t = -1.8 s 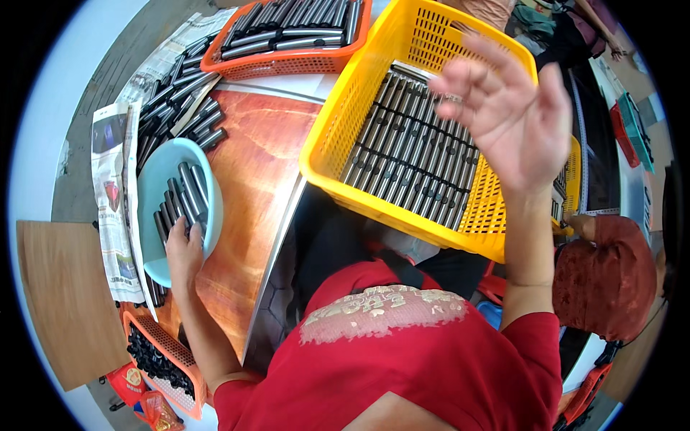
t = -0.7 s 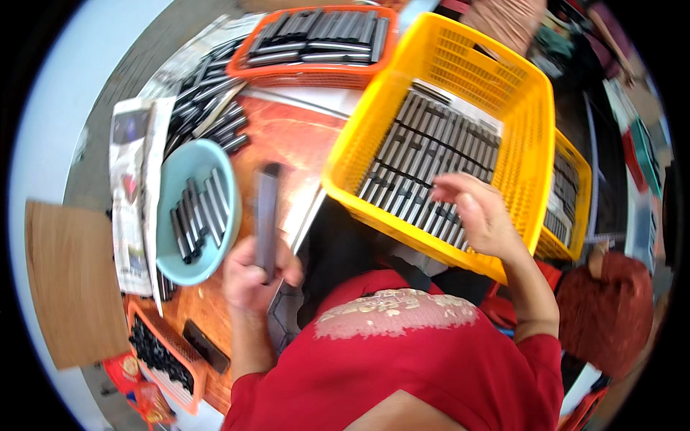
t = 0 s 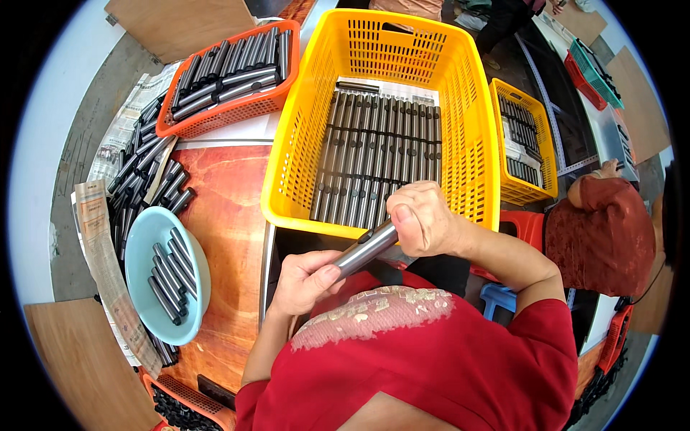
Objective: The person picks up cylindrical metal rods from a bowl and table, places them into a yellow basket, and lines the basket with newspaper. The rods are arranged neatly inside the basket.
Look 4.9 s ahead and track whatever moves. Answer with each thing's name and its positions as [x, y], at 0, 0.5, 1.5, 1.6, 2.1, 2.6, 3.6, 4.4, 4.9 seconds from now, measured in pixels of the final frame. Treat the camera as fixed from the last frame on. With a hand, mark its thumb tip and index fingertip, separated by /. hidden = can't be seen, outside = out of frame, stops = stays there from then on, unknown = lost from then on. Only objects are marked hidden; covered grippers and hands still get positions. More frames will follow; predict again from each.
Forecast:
steel rod with black caps: [369, 248] [345, 248] [423, 95] [415, 101] [391, 87] [360, 90] hidden hidden [350, 89]
steel rod with black caps: hidden hidden [172, 269] [170, 268] [168, 285] [205, 215] [272, 233] [250, 216] [403, 77]
left hand: [337, 266]/[351, 261] [341, 270]/[337, 257] [193, 290]/[180, 281] [193, 291]/[180, 281] [165, 298]/[172, 287] [208, 245]/[217, 224] [267, 249]/[294, 235] [255, 256]/[235, 227] [199, 294]/[190, 289]
right hand: [393, 219]/[406, 223] [377, 188]/[387, 218] [437, 82]/[443, 80] [425, 85]/[431, 83] [409, 78]/[407, 80] [381, 93]/[383, 92] [280, 187]/[293, 172] [262, 167]/[267, 171] [420, 66]/[419, 72]

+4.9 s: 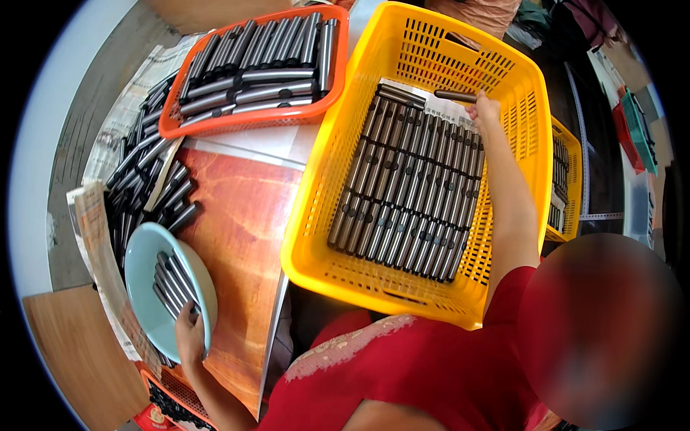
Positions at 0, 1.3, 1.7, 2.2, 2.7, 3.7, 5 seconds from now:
steel rod with black caps: [457, 97] [407, 79] hidden hidden hidden hidden hidden
steel rod with black caps: [183, 289] [159, 319] [261, 322] [298, 342] [307, 332] [333, 326] [365, 314]
steel rod with black caps: hidden hidden [185, 279] [185, 279] [185, 279] [185, 279] [321, 297]
left hand: [202, 312]/[193, 302] [171, 342]/[178, 328] [234, 363]/[256, 334] [274, 344]/[292, 343] [286, 352]/[289, 343] [178, 301]/[176, 289] [327, 322]/[315, 299]
right hand: [479, 89]/[476, 96] [413, 59]/[407, 56] [263, 290]/[260, 273] [307, 332]/[332, 322] [320, 282]/[346, 292] [363, 309]/[357, 291] [342, 329]/[325, 304]

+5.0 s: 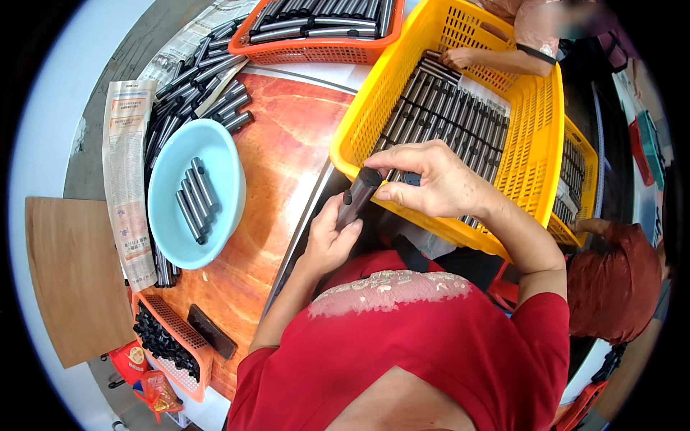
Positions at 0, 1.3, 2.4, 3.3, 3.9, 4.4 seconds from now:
steel rod with black caps: [357, 198] [363, 196] [383, 208] [380, 190] [382, 187] [384, 196]
left hand: [358, 224]/[351, 198] [373, 221]/[364, 209] [360, 227]/[377, 218] [335, 174]/[382, 186] [370, 215]/[377, 190] [377, 224]/[383, 198]
right hand: [386, 194]/[373, 166] [432, 175]/[423, 164] [400, 170]/[415, 184] [412, 126]/[428, 158] [407, 146]/[394, 151] [400, 171]/[387, 171]

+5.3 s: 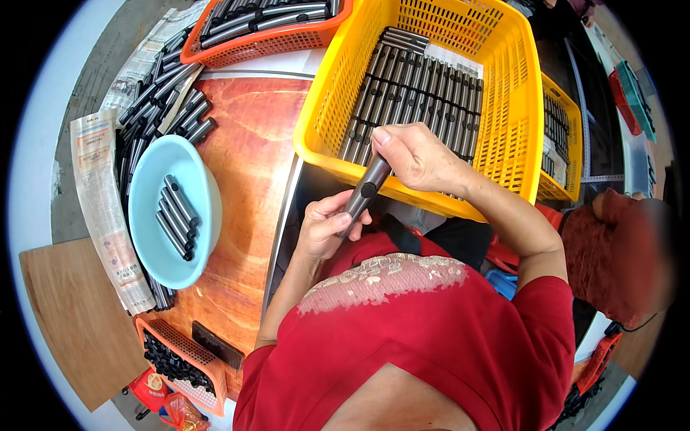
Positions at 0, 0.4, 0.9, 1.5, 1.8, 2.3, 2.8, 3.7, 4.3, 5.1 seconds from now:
steel rod with black caps: [365, 192] [369, 188] [348, 173] [431, 35] [463, 58] [461, 69] [459, 65] [424, 91] [434, 65] [462, 64]
left hand: [347, 215]/[361, 191] [353, 214]/[350, 187] [340, 202]/[335, 175] [341, 174]/[330, 143] [341, 188]/[329, 166] [349, 180]/[335, 160] [347, 183]/[333, 166] [343, 188]/[332, 167] [345, 182]/[334, 161] [347, 181]/[337, 159]
right hand: [375, 137]/[383, 159] [375, 129]/[387, 157] [382, 169]/[367, 144] [444, 49]/[443, 41] [466, 66]/[465, 59] [469, 78]/[461, 69] [419, 91]/[421, 91] [427, 95]/[429, 96] [435, 73]/[432, 64] [458, 68]/[455, 61]

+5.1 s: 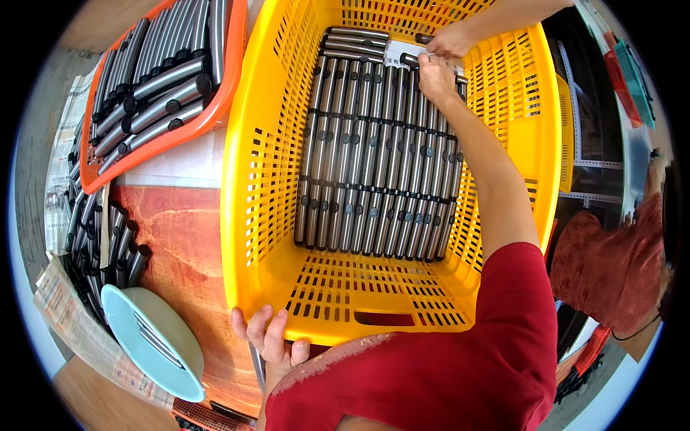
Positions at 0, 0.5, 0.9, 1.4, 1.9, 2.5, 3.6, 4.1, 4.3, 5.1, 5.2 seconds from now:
steel rod with black caps: [156, 326] [156, 326] [156, 326] [156, 326] [156, 326] [156, 326] [153, 321] [152, 373] [258, 395] [341, 368] [340, 357]
left hand: [301, 343]/[284, 313] [306, 341]/[295, 320] [304, 342]/[300, 328] [303, 329]/[283, 306] [302, 328]/[275, 310] [266, 377]/[238, 367] [167, 326]/[156, 322] [175, 393]/[171, 374] [251, 425]/[247, 395] [336, 394]/[331, 375] [335, 385]/[329, 367]
right hand: [428, 71]/[423, 61] [441, 73]/[437, 60] [433, 75]/[434, 67] [416, 100]/[416, 88] [383, 175]/[391, 176] [371, 280]/[384, 264] [377, 314]/[384, 302] [339, 357]/[336, 344] [311, 406]/[299, 391] [364, 345]/[380, 334] [363, 328]/[383, 316]

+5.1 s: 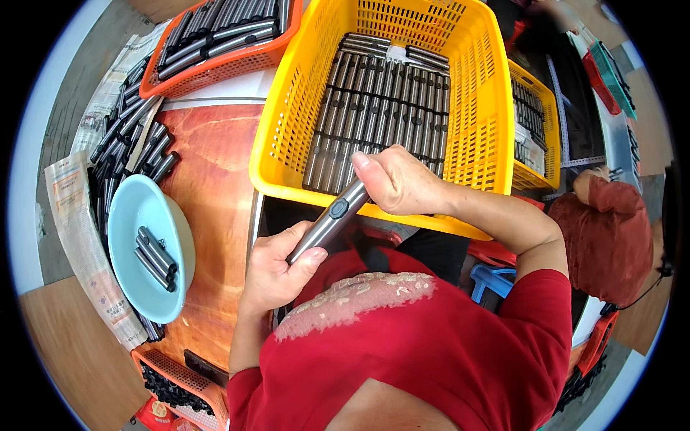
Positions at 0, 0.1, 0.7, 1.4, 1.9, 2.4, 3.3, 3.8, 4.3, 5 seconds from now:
steel rod with black caps: [332, 219] [332, 211] [323, 151] [418, 63] [420, 63] [420, 64] [416, 64] [416, 64] stops
left hand: [323, 250]/[321, 230] [324, 238]/[321, 219] [319, 171]/[301, 145] [313, 185]/[301, 172] stops
right hand: [353, 163]/[369, 189] [354, 164]/[372, 177] [361, 137]/[356, 128] [426, 69]/[424, 64] [406, 70]/[416, 63] [433, 74]/[436, 64] [444, 81]/[447, 72] [441, 75]/[441, 67] [433, 78]/[435, 67] [426, 68]/[432, 61]

